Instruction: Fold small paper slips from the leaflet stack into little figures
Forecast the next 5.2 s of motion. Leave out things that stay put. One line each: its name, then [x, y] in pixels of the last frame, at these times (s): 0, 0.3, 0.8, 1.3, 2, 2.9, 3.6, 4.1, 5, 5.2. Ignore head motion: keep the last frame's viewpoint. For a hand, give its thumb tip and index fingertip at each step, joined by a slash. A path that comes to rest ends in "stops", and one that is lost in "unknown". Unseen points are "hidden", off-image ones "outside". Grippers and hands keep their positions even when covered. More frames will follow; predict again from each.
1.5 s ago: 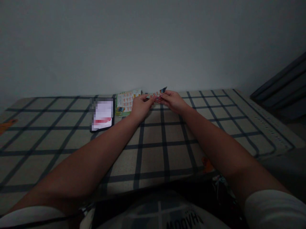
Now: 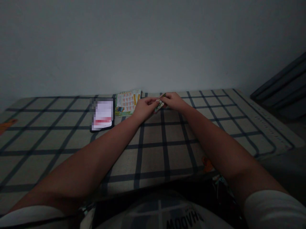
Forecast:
small folded paper figure: [159, 103] [157, 101] [158, 103] [158, 103] [168, 97] hidden [172, 94] stops
green and white printed leaflet: [128, 102] [128, 102] [128, 102] [128, 102] [128, 102] [128, 102] [128, 102] [133, 97] [149, 88] [152, 89]
left hand: [159, 101]/[160, 101] [157, 102]/[155, 101] [158, 103]/[157, 100] [158, 104]/[157, 100] [157, 100]/[157, 98] [157, 102]/[159, 101] [159, 105]/[161, 103] [141, 99]/[134, 99] [143, 93]/[141, 92] [146, 91]/[145, 91]
right hand: [159, 99]/[159, 102] [158, 99]/[155, 97] [160, 103]/[160, 106] [160, 103]/[159, 105] [171, 97]/[169, 99] unknown

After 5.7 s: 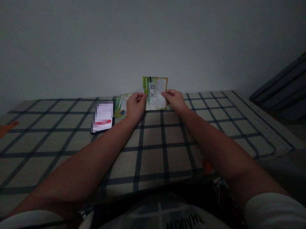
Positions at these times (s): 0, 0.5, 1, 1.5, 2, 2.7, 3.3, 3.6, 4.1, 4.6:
green and white printed leaflet: [155, 94] [154, 92] [151, 98] [154, 101] [155, 98] [155, 102] [157, 114] [159, 114] stops
left hand: [147, 95]/[145, 97] [150, 97]/[151, 95] [146, 102]/[146, 97] [148, 102]/[148, 101] [148, 99]/[152, 102] [155, 107]/[152, 105] [156, 108]/[155, 109] [158, 111]/[155, 111] stops
right hand: [161, 93]/[162, 95] [162, 91]/[165, 87] [161, 102]/[160, 98] [160, 105]/[161, 102] [161, 99]/[163, 103] [162, 98]/[164, 100] [158, 105]/[160, 105] stops

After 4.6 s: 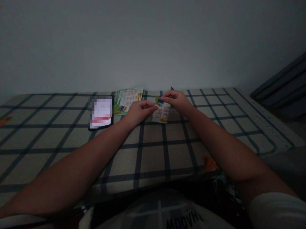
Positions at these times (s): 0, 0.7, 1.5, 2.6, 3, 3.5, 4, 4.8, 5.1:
green and white printed leaflet: [161, 110] [161, 110] [161, 110] [158, 103] [157, 103] [157, 100] [157, 100] [153, 94] [152, 93]
left hand: [159, 108]/[157, 108] [159, 108]/[157, 108] [158, 107]/[157, 110] [153, 102]/[153, 106] [152, 101]/[151, 105] [152, 98]/[150, 108] [156, 104]/[151, 112] [151, 99]/[148, 109] [150, 99]/[148, 109]
right hand: [160, 99]/[161, 100] [160, 99]/[161, 99] [160, 98]/[162, 99] [163, 91]/[164, 98] [161, 92]/[162, 99] [159, 96]/[164, 100] [159, 95]/[163, 99] [158, 96]/[159, 100] [157, 100]/[159, 102]

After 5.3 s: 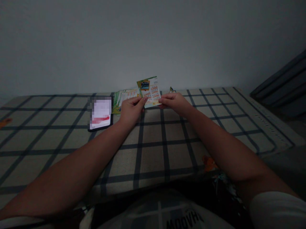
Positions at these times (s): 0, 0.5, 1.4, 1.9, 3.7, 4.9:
green and white printed leaflet: [150, 92] [152, 94] [156, 97] [150, 95] [158, 109] [156, 112]
left hand: [148, 98]/[146, 108] [149, 100]/[146, 110] [150, 98]/[147, 112] [150, 100]/[148, 101] [157, 108]/[156, 107] [152, 104]/[152, 106]
right hand: [156, 101]/[157, 101] [158, 97]/[159, 101] [160, 98]/[163, 97] [160, 98]/[158, 91] [156, 103]/[159, 104] [156, 104]/[157, 106]

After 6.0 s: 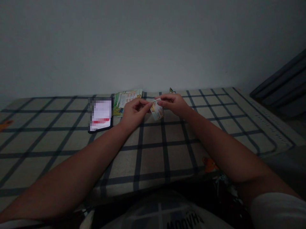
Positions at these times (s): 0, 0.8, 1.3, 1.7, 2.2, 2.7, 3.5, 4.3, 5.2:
green and white printed leaflet: [156, 109] [158, 118] [160, 121] [160, 120] [158, 119] [157, 106] [159, 110] [156, 107] [153, 107]
left hand: [153, 104]/[149, 106] [156, 109]/[155, 111] [155, 116]/[155, 115] [154, 114]/[154, 114] [157, 112]/[155, 113] [157, 108]/[156, 112] [158, 111]/[153, 118] [154, 106]/[153, 111] [151, 100]/[151, 104]
right hand: [157, 103]/[156, 104] [156, 115]/[157, 116] [158, 119]/[159, 121] [157, 118]/[159, 120] [156, 117]/[158, 119] [157, 103]/[160, 106] [158, 99]/[161, 103] [156, 105]/[160, 107] [155, 104]/[156, 108]

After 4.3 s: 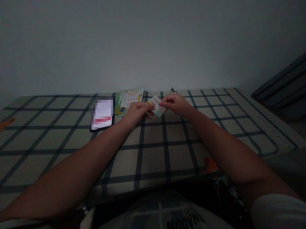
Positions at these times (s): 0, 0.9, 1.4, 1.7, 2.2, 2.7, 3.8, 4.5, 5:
left hand: [155, 105]/[154, 111] [152, 100]/[152, 104] [155, 107]/[154, 108] [154, 105]/[153, 107] [152, 101]/[151, 102] [156, 106]/[157, 105] [156, 103]/[157, 109] [157, 106]/[157, 109] [156, 105]/[156, 100]
right hand: [157, 105]/[162, 107] [156, 104]/[158, 108] [156, 107]/[158, 109] [157, 104]/[160, 105] [160, 100]/[159, 102] [161, 100]/[159, 96] [159, 103]/[160, 104] stops

